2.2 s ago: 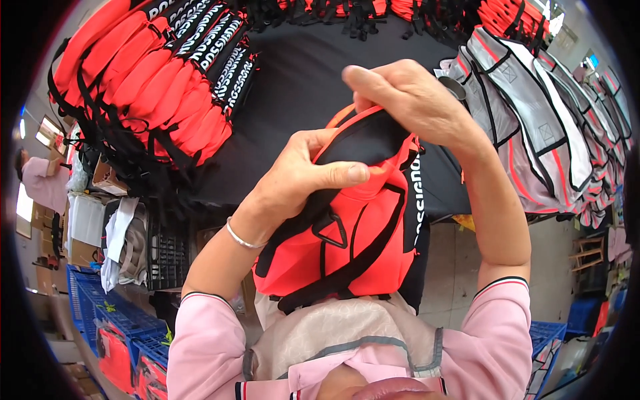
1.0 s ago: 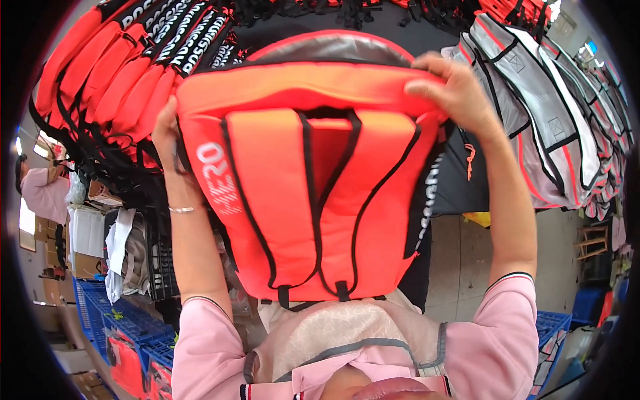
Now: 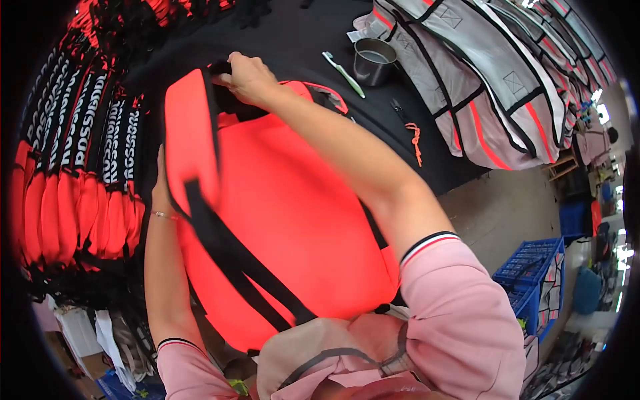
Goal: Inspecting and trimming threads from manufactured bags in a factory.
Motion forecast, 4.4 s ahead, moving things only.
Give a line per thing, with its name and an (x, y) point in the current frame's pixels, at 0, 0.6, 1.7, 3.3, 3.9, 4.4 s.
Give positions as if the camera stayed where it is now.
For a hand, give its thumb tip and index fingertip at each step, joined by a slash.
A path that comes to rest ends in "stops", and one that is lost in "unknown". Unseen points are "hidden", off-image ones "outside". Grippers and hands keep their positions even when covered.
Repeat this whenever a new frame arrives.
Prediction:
neon red and black backpack: (285, 210) (278, 223) (275, 239) (279, 244) (277, 237) (277, 240)
black thread snips with orange cord: (399, 110) hidden (307, 136) (325, 140) (263, 151) (263, 154)
left hand: (198, 134)/(195, 114) (210, 148)/(194, 125) (276, 182)/(278, 165) (261, 155)/(254, 161) (248, 163)/(245, 163) (250, 163)/(245, 163)
right hand: (224, 83)/(238, 71) (362, 90)/(374, 88) (296, 142)/(315, 142) (318, 143)/(320, 141) (268, 151)/(271, 138) (266, 157)/(270, 144)

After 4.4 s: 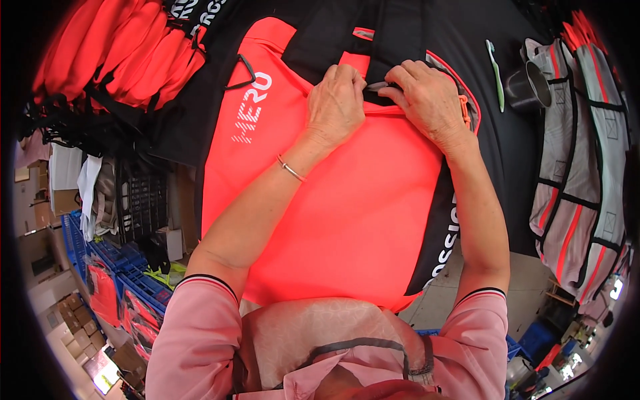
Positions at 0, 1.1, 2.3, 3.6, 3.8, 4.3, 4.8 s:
neon red and black backpack: (335, 180) (334, 184) (320, 182) (328, 181) stops
black thread snips with orange cord: (385, 87) (461, 101) (386, 60) (374, 63) (375, 63) (353, 78) (342, 80)
left hand: (358, 83)/(353, 81) (413, 143)/(414, 110) (321, 100)/(317, 97) (313, 77)/(311, 71) (322, 87)/(322, 78) (317, 73)/(311, 74) (314, 72)/(309, 73)
right hand: (383, 91)/(396, 81) (434, 107)/(456, 88) (377, 64)/(381, 55) (360, 66)/(381, 58) (362, 65)/(382, 58) (346, 82)/(364, 75) (337, 83)/(352, 76)

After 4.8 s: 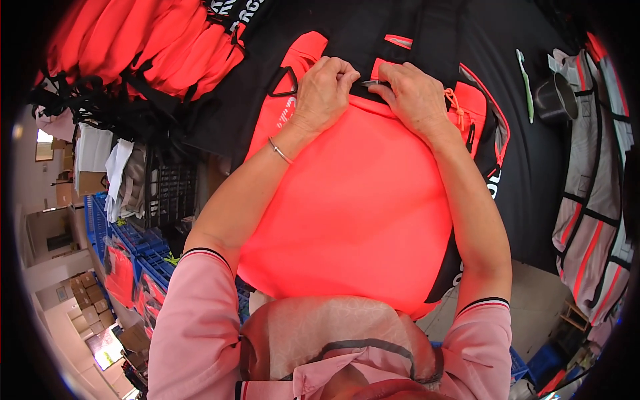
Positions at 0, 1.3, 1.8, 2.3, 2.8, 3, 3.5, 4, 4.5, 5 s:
neon red and black backpack: (358, 185) (332, 177) (334, 180) (330, 176) (327, 194) (330, 201) (333, 211) (342, 206) (343, 213) (347, 208)
black thread snips with orange cord: (378, 84) (332, 77) (348, 69) (382, 73) (320, 72) (371, 101) (398, 103) (411, 114) (345, 119) (393, 115)
left hand: (352, 75)/(347, 75) (292, 89)/(304, 74) (293, 94)/(303, 76) (285, 122)/(287, 100) (296, 132)/(279, 97) (280, 176)/(280, 139) (294, 188)/(272, 173) (330, 146)/(308, 97) (337, 148)/(308, 101) (340, 150)/(308, 99)
right hand: (373, 87)/(388, 81) (323, 81)/(320, 70) (342, 77)/(354, 67) (358, 68)/(372, 68) (304, 80)/(335, 71) (340, 97)/(362, 96) (366, 99)/(390, 104) (374, 100)/(387, 90) (354, 115)/(347, 110) (379, 120)/(398, 110)

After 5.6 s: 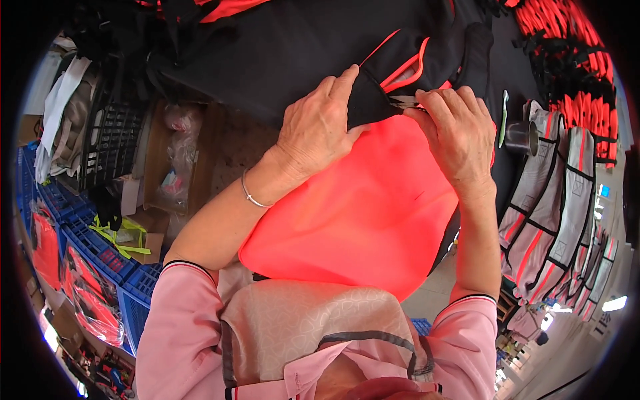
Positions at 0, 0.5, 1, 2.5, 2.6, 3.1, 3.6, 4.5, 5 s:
neon red and black backpack: (365, 185) (367, 185) (362, 184) (368, 185) (368, 184) (366, 182) (356, 190) (338, 197) (338, 203)
black thread snips with orange cord: (412, 103) (422, 109) (404, 178) (414, 110) (419, 122) (403, 85) (430, 86) (368, 107) (354, 124)
left hand: (358, 129)/(348, 69) (359, 129)/(349, 70) (357, 127)/(348, 68) (362, 129)/(355, 69) (362, 129)/(355, 69) (354, 130)/(341, 71) (284, 224)/(288, 182) (284, 203)/(274, 165) (293, 194)/(271, 171)
right hand: (413, 108)/(428, 101) (422, 115)/(434, 107) (402, 192)/(395, 149) (416, 118)/(436, 115) (416, 126)/(433, 120) (392, 82)/(405, 69) (409, 75)/(415, 82) (344, 111)/(344, 90) (331, 130)/(330, 96)

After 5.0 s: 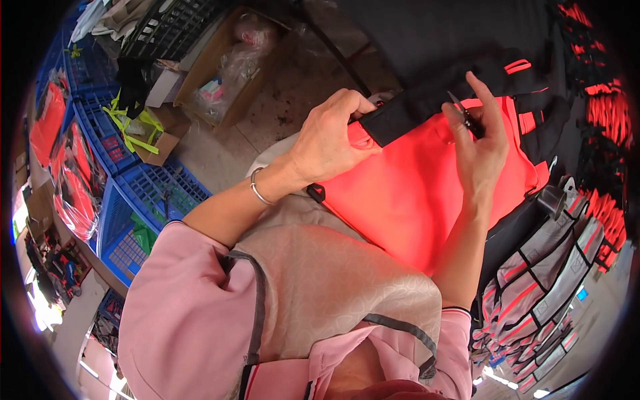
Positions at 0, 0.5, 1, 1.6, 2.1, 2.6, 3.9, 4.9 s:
neon red and black backpack: (420, 175) (419, 174) (411, 183) (408, 185) (414, 188) (412, 189) (414, 194) (418, 195)
black thread snips with orange cord: (467, 117) (409, 121) (386, 124) (374, 127) (391, 126) (379, 127) (389, 140) (380, 141)
left hand: (376, 147)/(368, 115) (374, 146)/(371, 137) (378, 160)/(367, 134) (376, 163)/(373, 132) (373, 166)/(368, 132) (370, 165)/(369, 139) (374, 167)/(367, 144) (375, 173)/(371, 144)
right hand: (445, 110)/(458, 83) (394, 120)/(405, 88) (389, 130)/(406, 125) (388, 137)/(395, 129) (388, 130)/(409, 123) (385, 136)/(401, 137) (389, 147)/(411, 144) (398, 150)/(406, 146)

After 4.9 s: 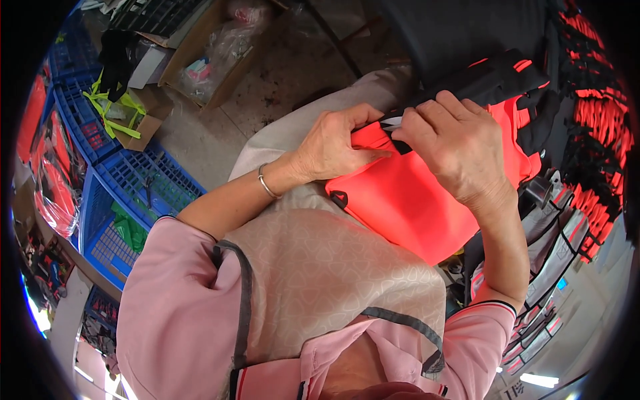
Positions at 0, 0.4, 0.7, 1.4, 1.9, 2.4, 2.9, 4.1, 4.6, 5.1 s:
neon red and black backpack: (425, 178) (426, 176) (427, 176) (429, 171) (428, 170) (435, 143) (431, 134) (442, 148) (433, 128) (445, 132)
black thread snips with orange cord: (398, 123) (404, 117) (393, 120) (429, 74) (401, 115) (481, 119) (476, 122) (452, 91) (485, 154) (498, 174)
left hand: (382, 156)/(378, 126) (382, 156)/(377, 128) (383, 156)/(376, 129) (388, 153)/(382, 126) (384, 146)/(375, 119) (402, 94)/(401, 51) (447, 36)/(444, 46) (376, 122)/(367, 86) (462, 101)/(487, 95) (448, 117)/(478, 94)
right hand: (414, 133)/(425, 130) (418, 124)/(428, 119) (406, 126)/(419, 119) (417, 87)/(439, 70) (407, 125)/(426, 117) (471, 99)/(481, 104) (465, 102)/(475, 104) (443, 79)/(438, 88) (484, 145)/(484, 151) (499, 158)/(489, 162)

